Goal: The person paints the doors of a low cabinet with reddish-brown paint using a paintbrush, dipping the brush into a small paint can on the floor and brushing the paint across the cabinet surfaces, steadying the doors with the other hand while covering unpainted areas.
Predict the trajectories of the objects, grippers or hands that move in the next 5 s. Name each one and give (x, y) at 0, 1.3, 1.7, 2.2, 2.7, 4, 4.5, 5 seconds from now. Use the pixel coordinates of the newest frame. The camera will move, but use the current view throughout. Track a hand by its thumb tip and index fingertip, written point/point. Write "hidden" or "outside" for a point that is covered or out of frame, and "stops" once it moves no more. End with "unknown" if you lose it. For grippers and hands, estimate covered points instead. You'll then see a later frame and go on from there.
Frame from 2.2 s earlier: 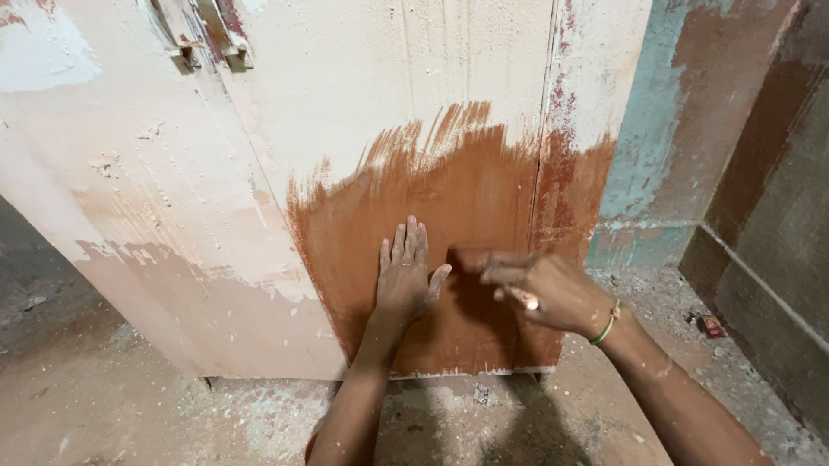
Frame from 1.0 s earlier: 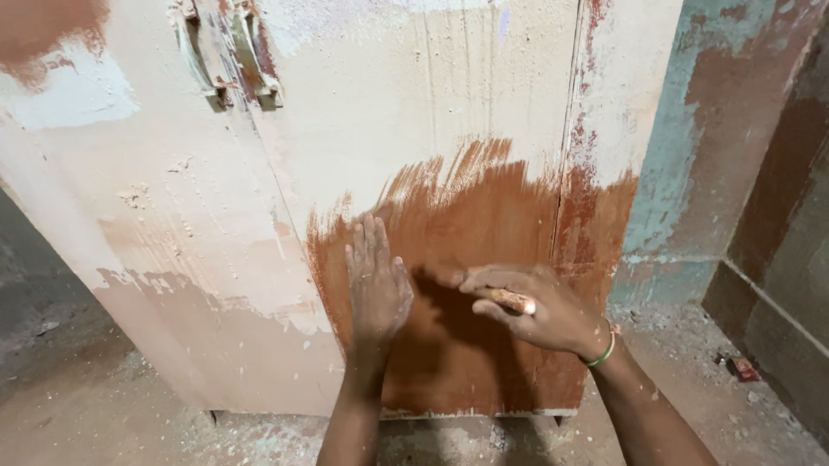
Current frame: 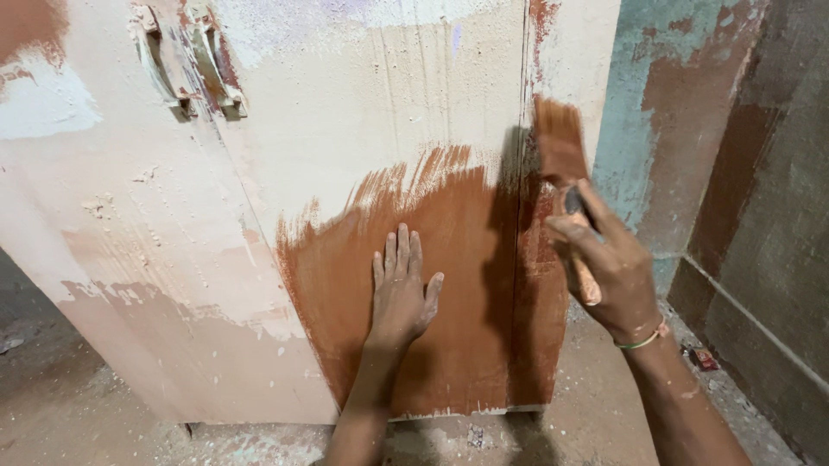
wide paintbrush with orange handle: (570, 194) (508, 220) (490, 327) (490, 284) (486, 231) (383, 256) (344, 343) (346, 380)
left hand: (439, 275)/(410, 231) (419, 283)/(393, 241) (420, 287)/(393, 243) (422, 292)/(395, 246) (421, 295)/(394, 248) (322, 314)/(311, 264) (294, 315)/(281, 265) (291, 302)/(273, 262)
right hand: (549, 243)/(550, 226) (510, 269)/(498, 250) (485, 338)/(473, 327) (499, 323)/(480, 311) (480, 279)/(473, 261) (381, 304)/(375, 286) (350, 366)/(339, 360) (343, 402)/(338, 390)

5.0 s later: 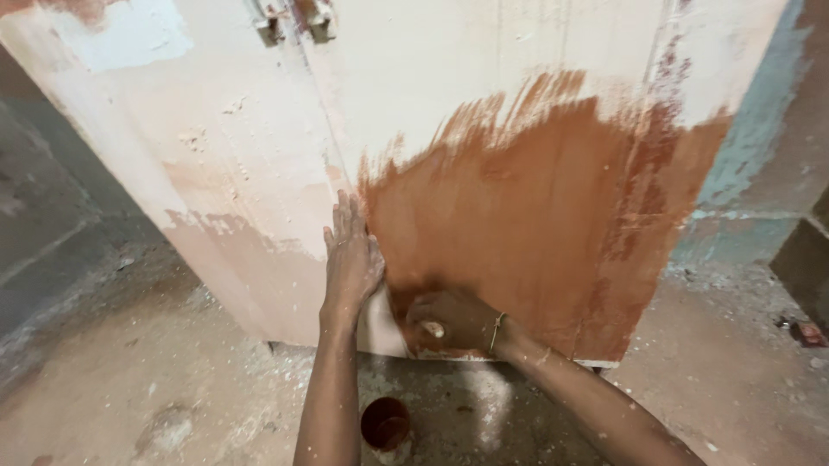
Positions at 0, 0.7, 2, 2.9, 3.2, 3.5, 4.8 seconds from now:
wide paintbrush with orange handle: (422, 318) (620, 312) (616, 197) (437, 306) (576, 308) (391, 314) (467, 335)
left hand: (371, 240)/(353, 199) (523, 252)/(506, 199) (556, 247)/(547, 219) (418, 314)/(423, 289) (549, 336)/(548, 314) (413, 328)/(390, 320) (471, 331)/(481, 325)
right hand: (420, 339)/(415, 327) (615, 324)/(610, 311) (611, 246)/(595, 222) (602, 288)/(603, 240) (609, 286)/(604, 240) (609, 288)/(605, 240) (615, 290)/(607, 242)

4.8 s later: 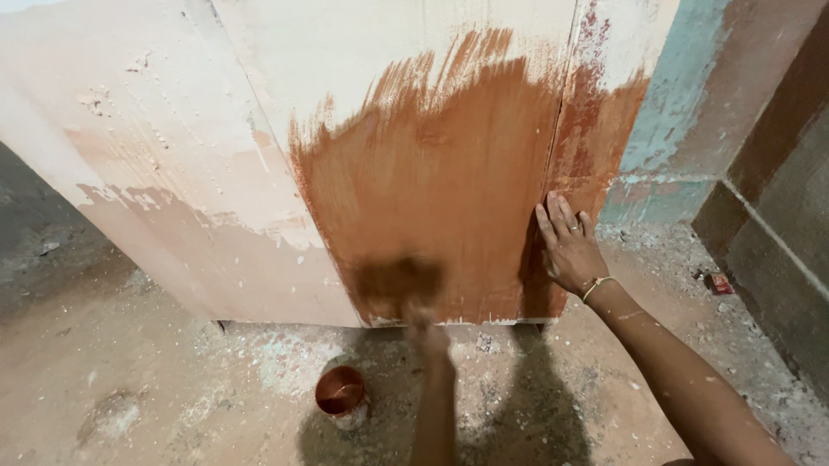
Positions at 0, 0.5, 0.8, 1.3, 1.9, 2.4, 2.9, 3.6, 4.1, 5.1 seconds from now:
wide paintbrush with orange handle: (414, 300) (510, 277) (380, 278) (532, 254) (461, 234) (321, 243) (462, 253) (416, 352) (395, 232) (475, 305)
left hand: (417, 296)/(428, 291) (494, 322)/(492, 293) (370, 288)/(375, 263) (526, 292)/(523, 262) (461, 259)/(461, 243) (350, 258)/(347, 238) (459, 276)/(474, 252) (408, 336)/(409, 326) (403, 273)/(390, 252) (478, 311)/(469, 290)

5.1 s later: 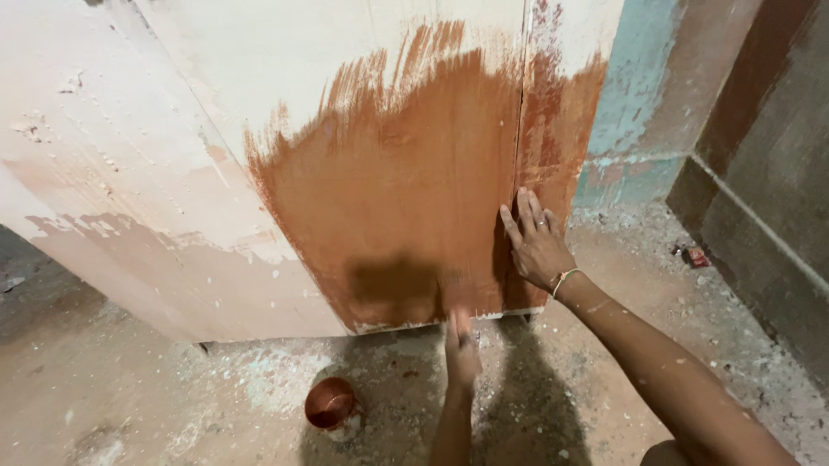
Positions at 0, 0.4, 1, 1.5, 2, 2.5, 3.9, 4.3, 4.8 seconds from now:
wide paintbrush with orange handle: (459, 303) (483, 275) (495, 357) (477, 231) (454, 317) (434, 259) (545, 247) (531, 227) (535, 316)
left hand: (462, 308)/(451, 288) (485, 289)/(478, 261) (501, 332)/(501, 344) (481, 273)/(471, 240) (461, 312)/(451, 303) (436, 281)/(430, 260) (472, 242)/(456, 209) (445, 257)/(423, 219) (433, 268)/(414, 232)
right hand: (519, 247)/(508, 207) (535, 247)/(520, 201) (537, 248)/(521, 198) (538, 248)/(520, 199) (534, 243)/(517, 198) (526, 241)/(514, 199) (550, 250)/(544, 255) (536, 244)/(541, 230) (525, 315)/(534, 314)

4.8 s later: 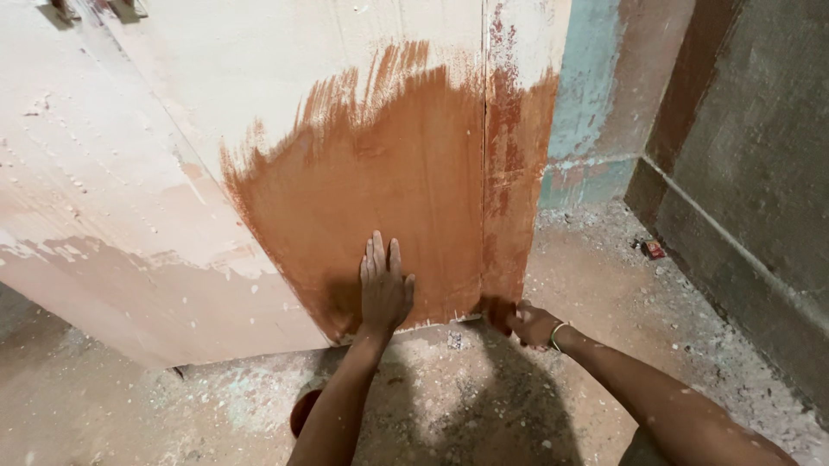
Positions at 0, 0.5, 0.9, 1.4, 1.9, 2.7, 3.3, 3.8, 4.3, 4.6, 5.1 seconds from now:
wide paintbrush with orange handle: (510, 315) (475, 219) (475, 263) (483, 303) (454, 245) (412, 288) (408, 256) (465, 213) (448, 282) (550, 235) (421, 239)
left hand: (411, 274)/(391, 240) (414, 276)/(392, 240) (410, 280)/(391, 244) (411, 279)/(389, 242) (409, 276)/(388, 241) (360, 281)/(348, 242) (343, 289)/(332, 249) (369, 286)/(362, 245) (369, 281)/(361, 241) (374, 278)/(365, 242) (365, 283)/(354, 245)
right hand: (501, 314)/(510, 312) (494, 274)/(482, 234) (480, 292)/(473, 257) (481, 312)/(465, 299) (466, 288)/(459, 240) (420, 306)/(408, 262) (419, 282)/(413, 240) (461, 248)/(475, 205) (460, 300)/(455, 280) (527, 253)/(548, 234) (414, 274)/(421, 242)

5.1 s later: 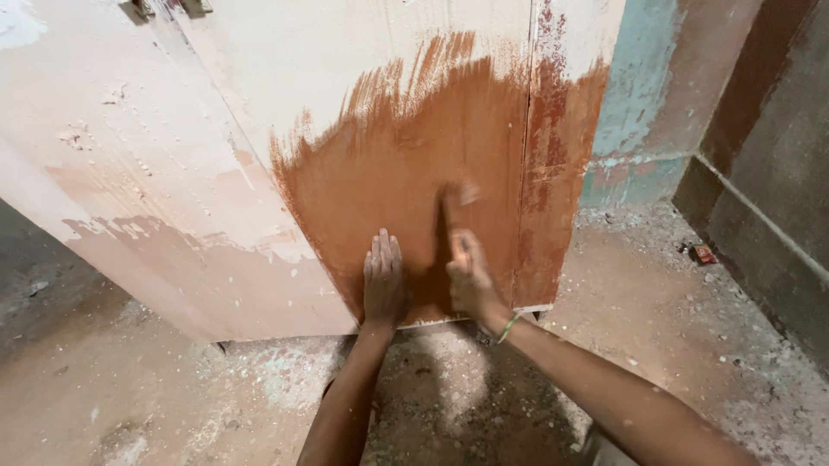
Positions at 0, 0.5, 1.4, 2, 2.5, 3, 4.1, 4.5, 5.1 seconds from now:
wide paintbrush with orange handle: (457, 233) (567, 190) (472, 244) (455, 221) (481, 239) (542, 298) (586, 239) (595, 231) (578, 308)
left hand: (399, 273)/(390, 236) (394, 271)/(383, 234) (406, 271)/(397, 233) (399, 271)/(386, 236) (404, 267)/(393, 235) (443, 269)/(436, 231) (461, 273)/(446, 234) stops
right hand: (449, 267)/(457, 236) (537, 217)/(582, 182) (492, 296)/(481, 248) (468, 267)/(464, 226) (488, 265)/(486, 229) (549, 321)/(537, 288) (591, 270)/(597, 245) (603, 251)/(601, 230) (576, 303)/(585, 305)

